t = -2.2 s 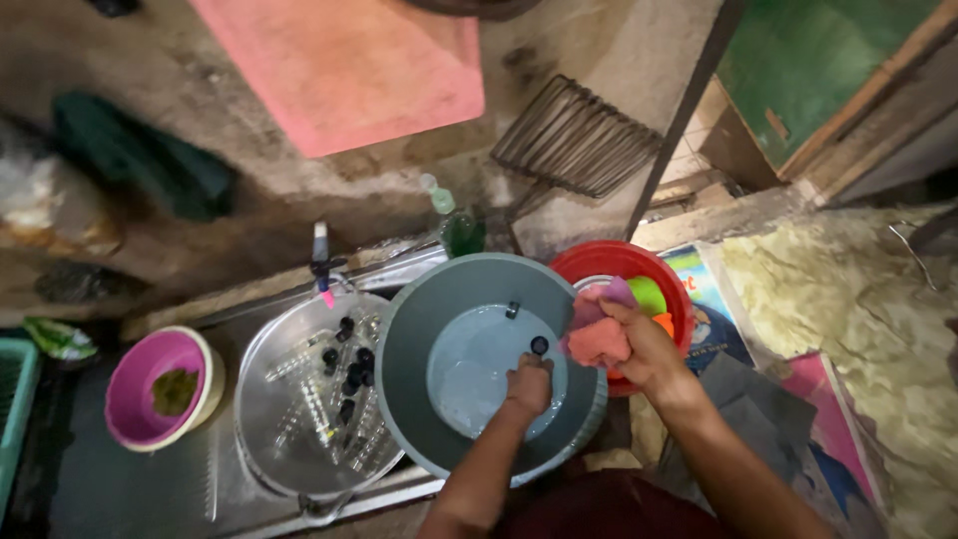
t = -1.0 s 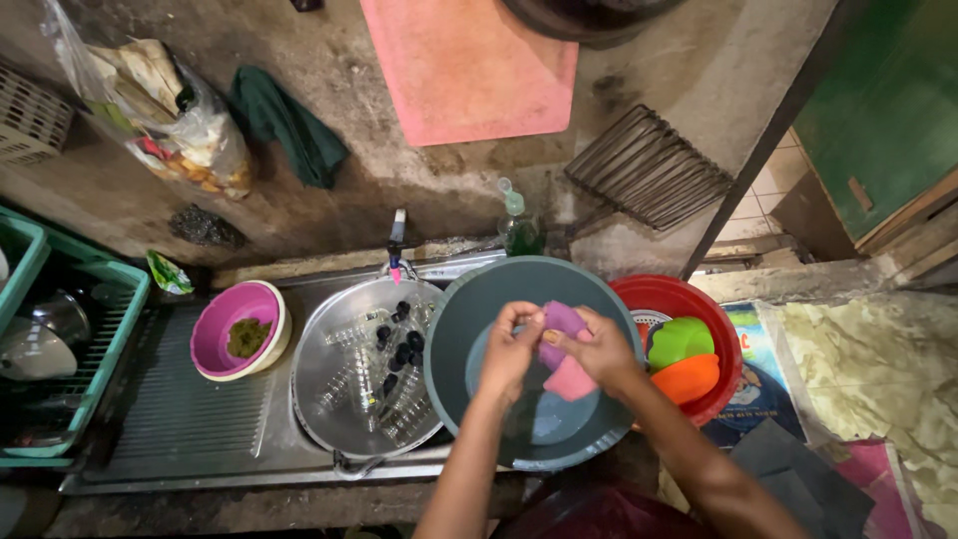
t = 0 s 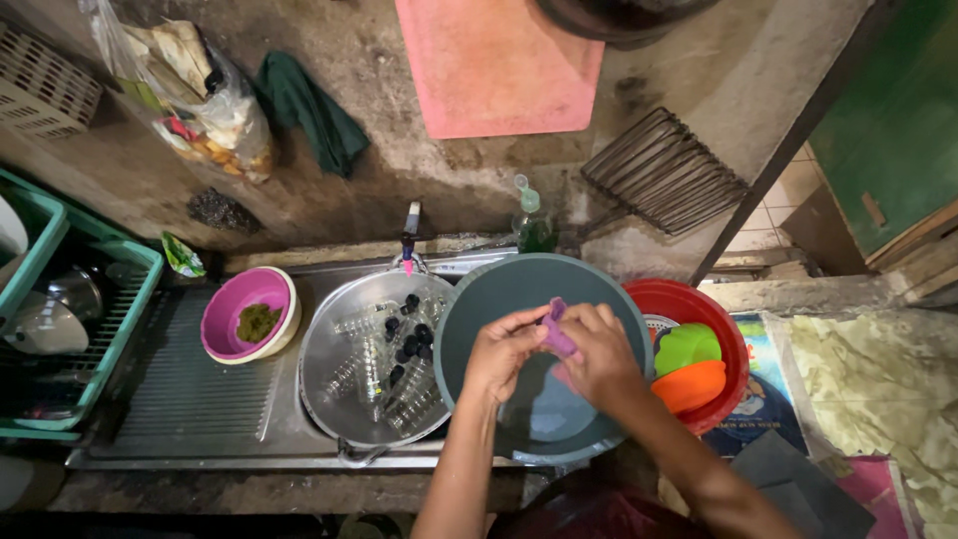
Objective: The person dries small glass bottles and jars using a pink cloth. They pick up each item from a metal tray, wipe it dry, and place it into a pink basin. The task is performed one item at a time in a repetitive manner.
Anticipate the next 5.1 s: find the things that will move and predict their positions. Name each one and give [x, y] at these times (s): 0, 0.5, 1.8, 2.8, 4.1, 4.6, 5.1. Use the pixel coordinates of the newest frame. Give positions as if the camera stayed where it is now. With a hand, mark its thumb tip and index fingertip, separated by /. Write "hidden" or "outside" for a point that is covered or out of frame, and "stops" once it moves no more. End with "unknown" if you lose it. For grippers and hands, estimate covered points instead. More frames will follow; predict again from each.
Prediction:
pink and purple cloth: [557, 329] [540, 352] [642, 332] [598, 333] [583, 352] [597, 342] [569, 345]
small black bottle cap: hidden hidden [601, 349] hidden hidden [457, 338] hidden
left hand: [544, 330]/[548, 308] [527, 327]/[524, 313] [592, 357]/[594, 354] [591, 333]/[598, 323] [570, 324]/[570, 305] [472, 337]/[459, 323] [436, 354]/[422, 346]
right hand: [558, 354]/[553, 331] [536, 341]/[531, 317] [653, 302]/[644, 291] [597, 317]/[598, 295] [568, 337]/[566, 321] [592, 314]/[581, 317] [572, 317]/[541, 328]

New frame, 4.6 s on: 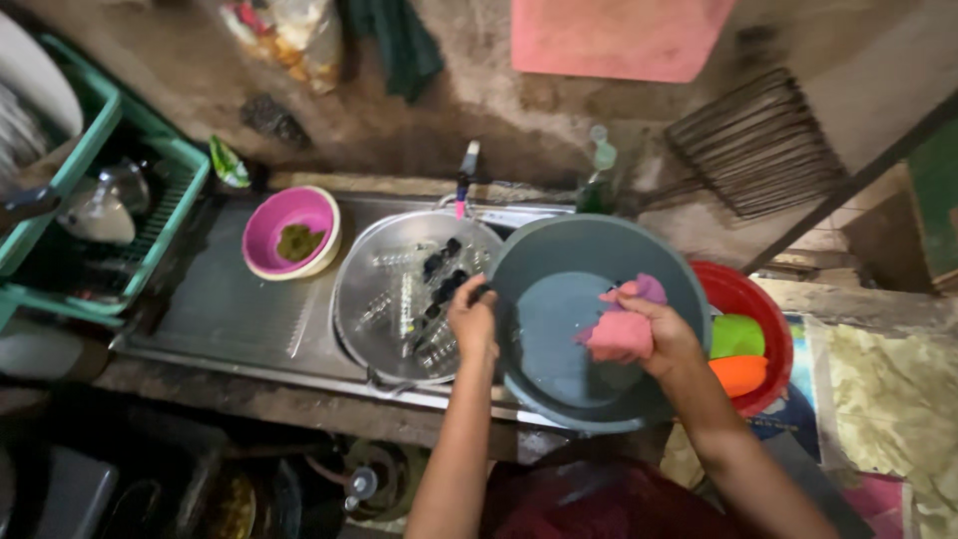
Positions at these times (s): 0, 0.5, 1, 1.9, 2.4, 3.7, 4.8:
pink and purple cloth: [623, 325] [594, 322] [659, 317] [687, 348] [621, 315] [597, 313] [476, 316]
small black bottle cap: [614, 286] [614, 286] [614, 286] [602, 284] [596, 283] [588, 290] hidden
left hand: [494, 294]/[484, 278] [456, 303]/[442, 293] [587, 299]/[590, 295] [589, 304]/[590, 303] [617, 312]/[608, 284] [586, 295]/[591, 286] [441, 303]/[446, 292]
right hand: [624, 297]/[612, 297] [604, 295]/[569, 300] [672, 289]/[647, 288] [710, 317]/[679, 315] [629, 281]/[621, 278] [595, 310]/[596, 303] [495, 274]/[478, 281]

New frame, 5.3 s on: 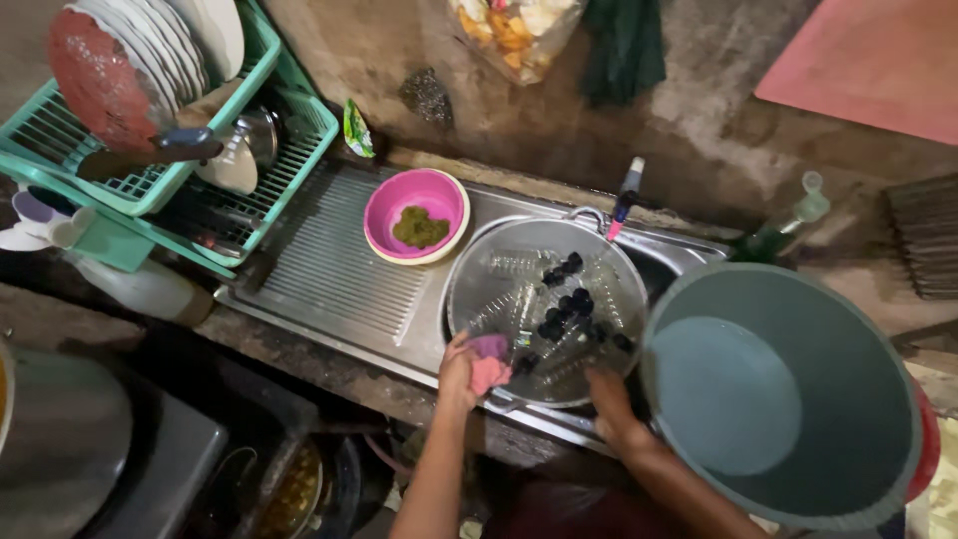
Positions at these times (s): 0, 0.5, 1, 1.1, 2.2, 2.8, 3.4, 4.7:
pink and purple cloth: [488, 364] [431, 385] [425, 384] [424, 383] [341, 417] [376, 360] [350, 413] [431, 432]
round metal steamer tray: [548, 311] [509, 314] [496, 329] [498, 329] [376, 309] [328, 269] [318, 305] [354, 244]
left hand: [475, 352]/[470, 334] [438, 352]/[438, 368] [424, 349]/[418, 365] [423, 349]/[419, 367] [321, 390]/[329, 388] [348, 344]/[350, 345] [320, 390]/[342, 387] [415, 395]/[434, 398]
right hand: [588, 366]/[580, 361] [555, 368]/[551, 366] [543, 390]/[543, 380] [545, 393]/[544, 383] [492, 323]/[493, 318] [429, 303]/[448, 271] [460, 269]/[429, 268] [479, 382]/[469, 372]

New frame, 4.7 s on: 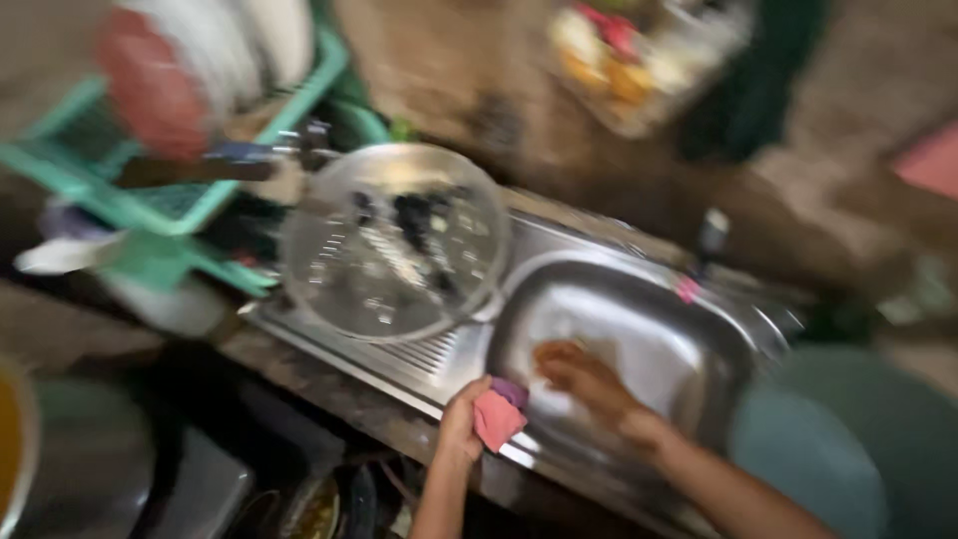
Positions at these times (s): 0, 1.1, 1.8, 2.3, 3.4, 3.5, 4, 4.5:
pink and purple cloth: [498, 415] [563, 385] [521, 387] [497, 372] [542, 367] [544, 358] [585, 361] [745, 415]
grey-green plastic basin: [853, 449] [724, 366] [692, 337] [669, 379] [628, 316] [619, 308] [614, 301] [637, 312]
left hand: [485, 376]/[502, 381] [559, 337]/[567, 340] [503, 342]/[511, 344] [477, 327]/[485, 330] [528, 317]/[534, 326] [529, 310]/[537, 319] [576, 325]/[581, 327] [721, 408]/[718, 391]
right hand: [556, 369]/[542, 358] [769, 449]/[766, 428] [813, 382]/[784, 371] [682, 449]/[677, 421] [633, 393]/[622, 385] [623, 392]/[614, 384] [608, 392]/[603, 377] [767, 418]/[769, 409]

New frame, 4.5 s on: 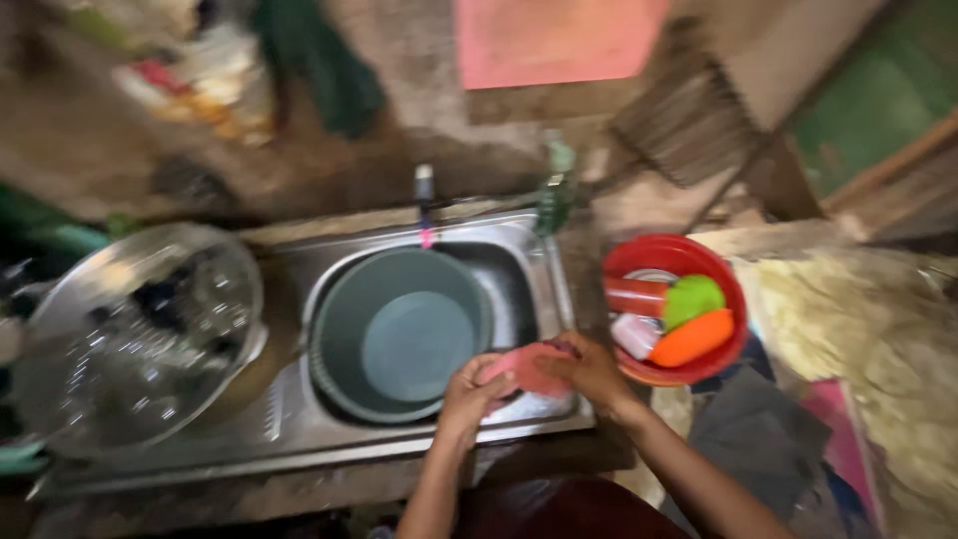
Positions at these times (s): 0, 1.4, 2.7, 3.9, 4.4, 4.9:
pink and purple cloth: [528, 368] [732, 368] outside outside outside outside
left hand: [506, 376]/[503, 359] [744, 371]/[742, 354] outside outside outside outside
right hand: [542, 361]/[545, 349] [948, 440]/outside outside outside outside outside

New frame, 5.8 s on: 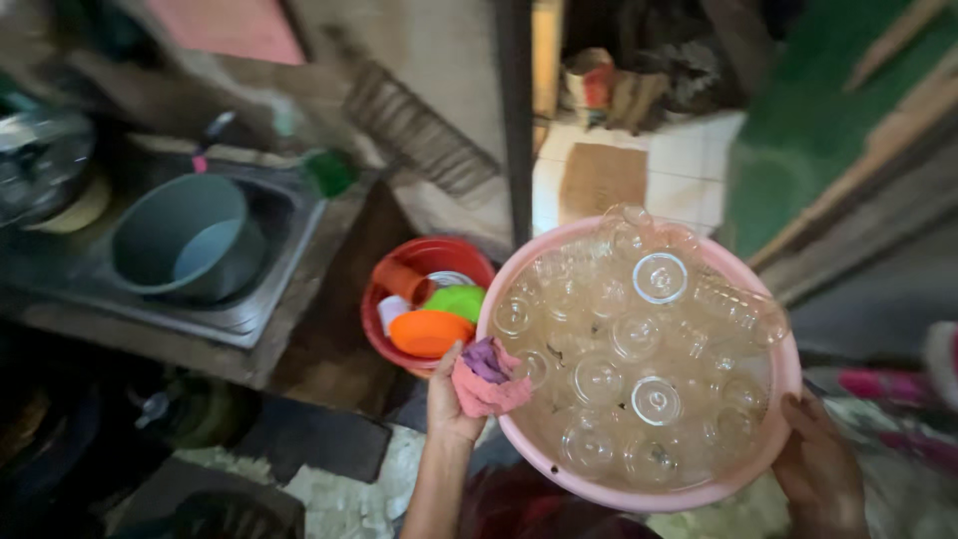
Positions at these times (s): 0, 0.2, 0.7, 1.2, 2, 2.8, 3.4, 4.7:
pink and purple cloth: [488, 379] [438, 384] [324, 356] [306, 304] [334, 269] [286, 254] [317, 267] [228, 218]
pink basin of clear bottles: [639, 364] [578, 347] [435, 312] [381, 263] [383, 238] [363, 217] [383, 223] [285, 194]
left hand: [456, 344]/[489, 342] [403, 355]/[432, 346] [292, 328]/[326, 324] [292, 278]/[313, 281] [331, 238]/[346, 245] [274, 229]/[291, 233] [309, 239]/[327, 241] [203, 231]/[211, 218]
right hand: [787, 400]/[772, 376] [711, 361]/[699, 342] [554, 322]/[547, 310] [490, 280]/[489, 272] [485, 260]/[490, 256] [487, 254]/[499, 254] [485, 253]/[497, 257] [241, 209]/[246, 200]

